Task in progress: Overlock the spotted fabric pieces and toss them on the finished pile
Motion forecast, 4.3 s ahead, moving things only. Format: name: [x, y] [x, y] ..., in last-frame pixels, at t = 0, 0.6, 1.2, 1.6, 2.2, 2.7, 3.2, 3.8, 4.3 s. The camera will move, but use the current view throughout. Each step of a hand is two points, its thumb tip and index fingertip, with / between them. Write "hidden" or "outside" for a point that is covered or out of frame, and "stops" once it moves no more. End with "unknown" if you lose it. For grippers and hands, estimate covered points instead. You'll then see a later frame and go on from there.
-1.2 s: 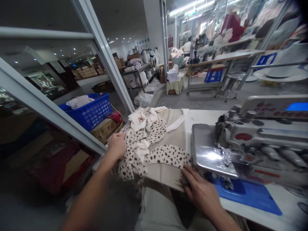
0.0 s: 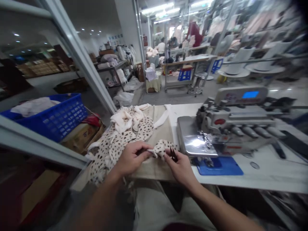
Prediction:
black thread snips: [173, 155] [207, 159] [219, 159] [223, 161] [228, 164] [225, 163] [229, 157] [220, 153] [218, 153]
large spotted fabric piece: [160, 148] [148, 155] [153, 149] [158, 150] [160, 147] [162, 150] [164, 152] stops
left hand: [152, 154]/[153, 152] [194, 155]/[190, 157] [203, 152]/[195, 150] [210, 152]/[203, 148] [212, 151]/[205, 149] [213, 152]/[216, 153] [209, 159]/[216, 153] [209, 159]/[215, 154] [212, 159]/[218, 154]
right hand: [165, 154]/[164, 152] [196, 156]/[190, 157] [206, 157]/[200, 156] [210, 157]/[206, 160] [215, 157]/[209, 160] [214, 154]/[209, 160] [239, 156]/[234, 170] [226, 152]/[229, 161] [224, 152]/[226, 159]

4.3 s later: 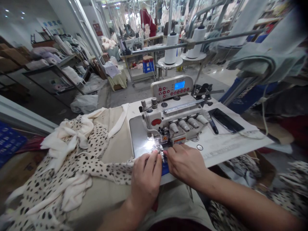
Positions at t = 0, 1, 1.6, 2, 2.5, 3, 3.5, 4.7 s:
black thread snips: [165, 154] [168, 158] [171, 158] [174, 168] [163, 170] [185, 168] [147, 181] [155, 180]
large spotted fabric piece: [116, 172] [116, 169] [110, 165] [100, 172] [100, 180] [103, 186] [96, 188] [105, 179]
left hand: [158, 164]/[163, 157] [155, 163]/[161, 156] [149, 148]/[151, 150] [143, 151]/[146, 149] [151, 166]/[155, 162] [150, 170]/[155, 169] [76, 201]/[83, 201] [78, 158]/[75, 157]
right hand: [169, 152]/[172, 158] [176, 155]/[171, 158] [176, 158]/[171, 158] [169, 170]/[170, 166] [153, 173]/[154, 174] [172, 167]/[170, 164] [152, 183]/[144, 180] [159, 181]/[150, 177]

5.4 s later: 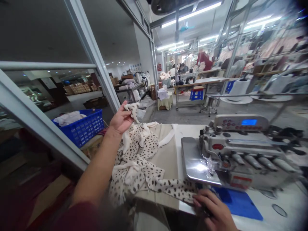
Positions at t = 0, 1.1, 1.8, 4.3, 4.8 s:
black thread snips: [205, 207] outside [231, 210] hidden hidden
spotted fabric strip: [133, 112] [226, 185] [267, 214] hidden [241, 183]
left hand: [133, 112]/[128, 102] [183, 179]/[179, 172] outside unknown
right hand: [200, 207]/[194, 201] outside/[303, 199] [240, 218]/[224, 204] unknown

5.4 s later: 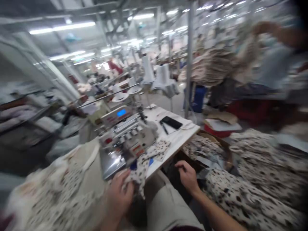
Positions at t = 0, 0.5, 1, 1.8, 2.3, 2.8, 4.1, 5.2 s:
black thread snips: hidden hidden [131, 178] [106, 188] [109, 185] [134, 175] [116, 173] [111, 179]
large spotted fabric piece: [89, 209] [89, 209] [89, 209] [79, 214] [80, 216] [89, 220] [96, 214] [99, 214]
spotted fabric strip: [150, 156] [157, 155] [158, 159] [155, 158] [156, 159] [161, 161] [152, 162] [152, 162]
left hand: [128, 182]/[129, 174] [110, 199]/[107, 189] [99, 218]/[104, 209] [90, 196]/[94, 197] [97, 199]/[102, 199] [33, 228]/[34, 227] [100, 180]/[102, 179] [101, 180]/[102, 181]
right hand: [177, 163]/[174, 166] [123, 183]/[116, 182] [124, 186]/[129, 188] [100, 196]/[99, 200] [99, 192]/[106, 194] [134, 182]/[128, 177] [104, 181]/[111, 178] [102, 184]/[108, 185]

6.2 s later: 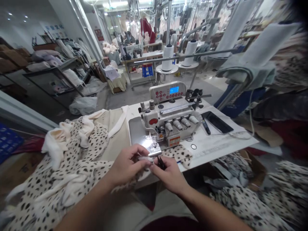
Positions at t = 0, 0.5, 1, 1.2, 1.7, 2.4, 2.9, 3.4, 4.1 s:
black thread snips: [161, 163] [166, 157] [164, 150] [162, 152] [161, 151] [160, 149] [164, 149] [173, 160] [152, 167]
large spotted fabric piece: [106, 173] [107, 172] [106, 175] [105, 175] [104, 175] [106, 174] [106, 175] [105, 173] [94, 178]
spotted fabric strip: [177, 154] [177, 153] [164, 158] [162, 159] [160, 160] [131, 160] [161, 158] [170, 155] [171, 159]
left hand: [148, 161]/[146, 156] [153, 154]/[156, 154] [153, 160]/[158, 156] [154, 160]/[157, 157] [154, 160]/[158, 157] [156, 156]/[159, 151] [155, 158]/[156, 150] [154, 154]/[149, 148] [131, 148]/[128, 141]
right hand: [150, 165]/[154, 169] [155, 154]/[155, 162] [169, 148]/[171, 160] [165, 150]/[169, 156] [165, 150]/[169, 156] [163, 146]/[167, 152] [167, 149]/[171, 156] [177, 161]/[179, 170] [150, 168]/[143, 164]

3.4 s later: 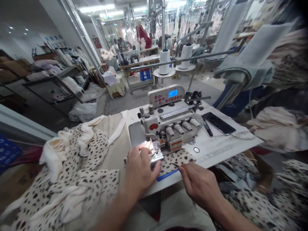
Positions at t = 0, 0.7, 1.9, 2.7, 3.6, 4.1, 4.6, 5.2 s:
black thread snips: [177, 166] [156, 176] [186, 167] [198, 225] [162, 168] [161, 170] [162, 171] [165, 169]
large spotted fabric piece: [106, 185] [94, 190] [107, 210] [107, 215] stops
spotted fabric strip: [173, 160] [175, 165] [155, 184] [153, 176] [145, 175] [147, 175] [149, 170] [157, 175]
left hand: [157, 160]/[151, 154] [133, 155]/[129, 148] [139, 183]/[140, 170] [138, 135]/[142, 135] [133, 133]/[130, 139] [134, 145]/[138, 148] [136, 146]/[140, 144] [151, 182]/[160, 170]
right hand: [181, 167]/[184, 176] [153, 177]/[145, 172] [174, 173]/[175, 172] [189, 230]/[191, 226] [150, 176]/[148, 170] [152, 180]/[150, 174] [153, 178]/[152, 176] [156, 173]/[156, 173]

